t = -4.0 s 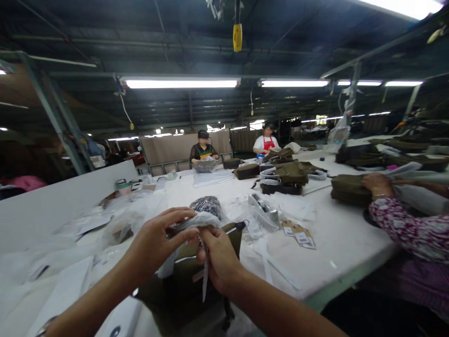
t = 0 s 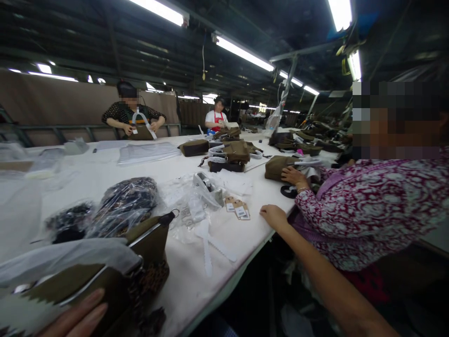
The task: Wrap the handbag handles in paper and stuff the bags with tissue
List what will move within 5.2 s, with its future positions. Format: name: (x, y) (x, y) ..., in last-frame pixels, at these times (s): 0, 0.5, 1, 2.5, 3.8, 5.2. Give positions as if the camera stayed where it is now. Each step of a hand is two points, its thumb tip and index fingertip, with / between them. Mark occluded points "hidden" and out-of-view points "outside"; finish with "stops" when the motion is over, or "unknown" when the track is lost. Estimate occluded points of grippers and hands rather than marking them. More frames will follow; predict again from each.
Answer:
leopard-print bag charm: (151, 278) (151, 278) (151, 278) (141, 287) (138, 295) (129, 318)
right hand: (258, 212)/(260, 212) (263, 210)/(265, 213) (240, 273)/(238, 276) (167, 256)/(153, 259) (171, 265)/(172, 269) (151, 294)/(156, 286)

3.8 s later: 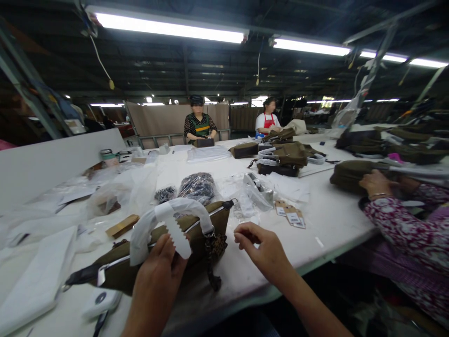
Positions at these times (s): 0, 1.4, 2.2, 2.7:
leopard-print bag charm: (214, 247) (211, 257) (210, 257) (214, 246)
left hand: (186, 249)/(183, 238) (220, 249)/(221, 245) (216, 253)/(220, 247) (200, 249)/(199, 240)
right hand: (235, 235)/(235, 239) (225, 247)/(226, 245) (225, 253)/(219, 252) (232, 238)/(226, 231)

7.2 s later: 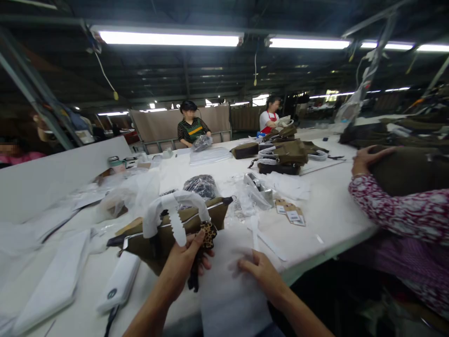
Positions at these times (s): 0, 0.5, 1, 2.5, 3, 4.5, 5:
white tissue paper sheet: (230, 286) (215, 279) (211, 269) (209, 267) (212, 272) (206, 261) (200, 265)
left hand: (207, 230)/(208, 247) (197, 236)/(206, 237) (210, 244)/(216, 252) (205, 246)/(204, 239) (204, 248)/(203, 241) (204, 253)/(193, 232) (204, 249)/(203, 247)
right hand: (236, 261)/(231, 257) (220, 242)/(218, 252) (219, 244)/(211, 251) (207, 236)/(205, 227) (226, 239)/(218, 239) (203, 240)/(205, 252) (219, 229)/(218, 237)

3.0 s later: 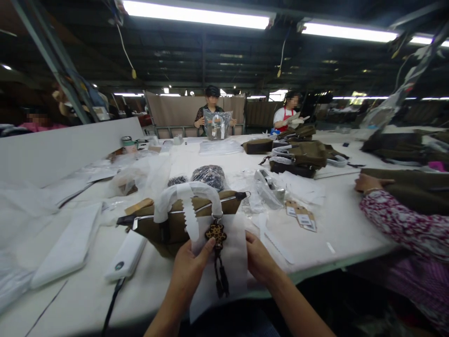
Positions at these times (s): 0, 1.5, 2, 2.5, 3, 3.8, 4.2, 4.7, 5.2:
white tissue paper sheet: (219, 262) (213, 250) (209, 253) (209, 248) (208, 247) (208, 256) (203, 264) (206, 266) (209, 268)
left hand: (214, 238)/(212, 230) (213, 242)/(203, 220) (214, 239)/(212, 236) (210, 238)/(209, 237) (209, 239)/(208, 237) (213, 240)/(212, 236) (211, 244)/(211, 238) (212, 242)/(215, 240) (216, 242)/(216, 238)
right hand: (237, 232)/(227, 231) (214, 229)/(213, 242) (232, 221)/(228, 229) (277, 180)/(278, 182) (284, 184)/(283, 187) (249, 227)/(248, 233) (211, 230)/(215, 239) (221, 227)/(227, 245) (220, 234)/(210, 237)

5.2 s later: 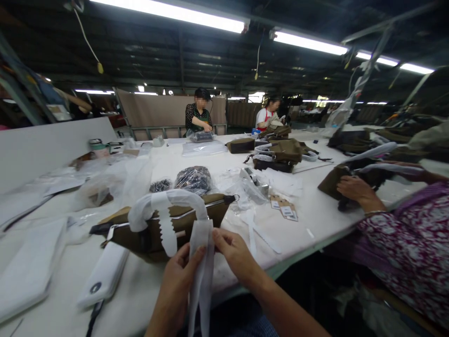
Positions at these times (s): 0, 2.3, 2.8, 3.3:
white tissue paper sheet: (201, 271) hidden hidden (199, 259)
right hand: (211, 235)/(201, 240) (267, 178)/(266, 179) (268, 192)/(268, 196) (258, 225)/(257, 230)

